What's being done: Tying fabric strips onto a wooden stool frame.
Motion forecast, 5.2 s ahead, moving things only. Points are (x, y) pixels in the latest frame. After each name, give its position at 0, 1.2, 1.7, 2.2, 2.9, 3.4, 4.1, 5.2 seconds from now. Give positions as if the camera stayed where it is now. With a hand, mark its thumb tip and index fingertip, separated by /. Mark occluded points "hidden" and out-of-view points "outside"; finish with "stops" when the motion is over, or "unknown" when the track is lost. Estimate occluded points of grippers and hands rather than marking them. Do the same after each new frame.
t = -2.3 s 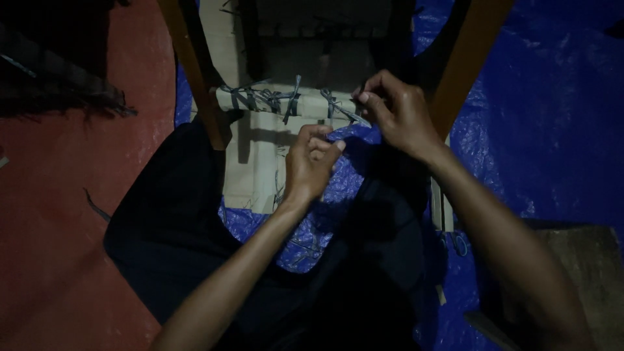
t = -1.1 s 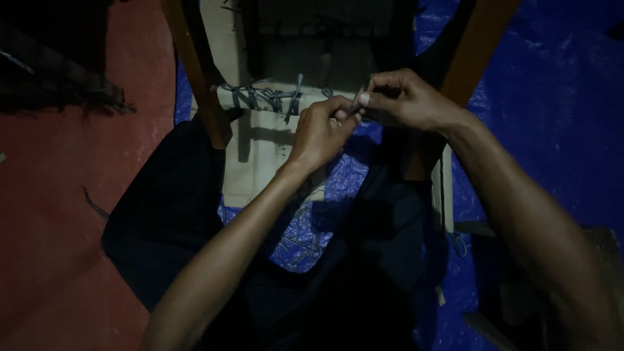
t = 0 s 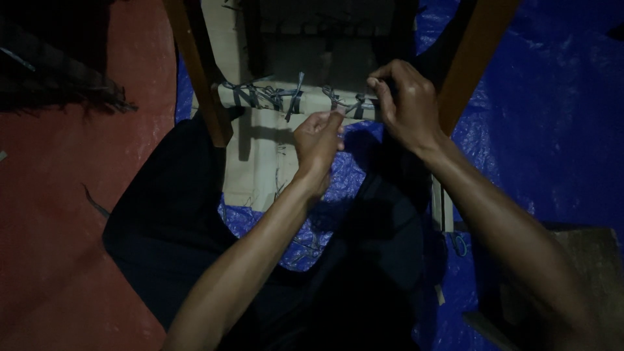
left hand: (340, 112)/(342, 115) (344, 128)/(339, 134) (342, 95)/(339, 107) (362, 99)/(358, 95) (355, 104)/(349, 99) (357, 103)/(352, 96) (356, 104)/(354, 99) (354, 116)/(361, 104)
right hand: (377, 81)/(377, 78) (371, 109)/(374, 102) (360, 118)/(360, 113) (373, 113)/(369, 104) (374, 95)/(380, 92) (371, 103)/(375, 99) (369, 108)/(368, 106) (365, 115)/(359, 116)

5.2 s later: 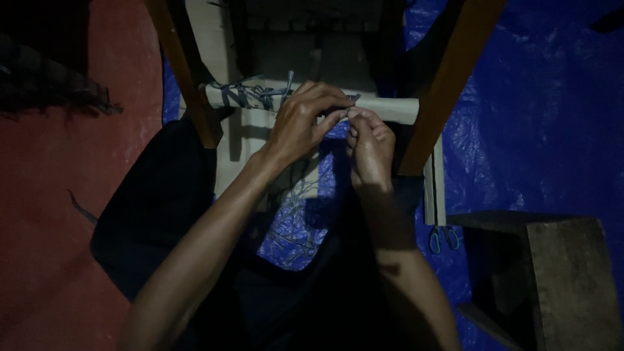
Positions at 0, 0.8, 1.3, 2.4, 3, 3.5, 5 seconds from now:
grey-blue fabric strip: hidden hidden hidden hidden (306, 205) (304, 194) (317, 132)
left hand: (343, 114)/(349, 102) (337, 113)/(337, 107) (338, 102)/(337, 90) (292, 223)/(288, 205) (301, 220)/(293, 213) (305, 224)/(298, 224) (272, 103)/(279, 105)
right hand: (354, 113)/(348, 114) (350, 113)/(345, 115) (354, 121)/(353, 126) (325, 187)/(323, 189) (359, 231)/(359, 226) (377, 251)/(380, 243) (356, 159)/(351, 156)

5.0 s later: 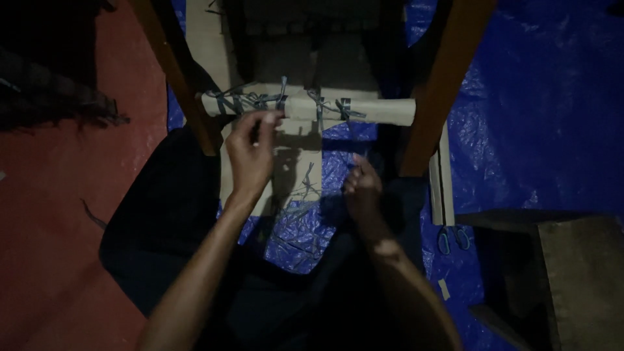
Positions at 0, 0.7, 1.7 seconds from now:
grey-blue fabric strip: (320, 138) (384, 80) (368, 133)
left hand: (270, 114)/(278, 115) (375, 90)/(366, 85) (366, 91)/(361, 88)
right hand: (362, 163)/(357, 160) (360, 115)/(356, 114) (372, 154)/(358, 160)

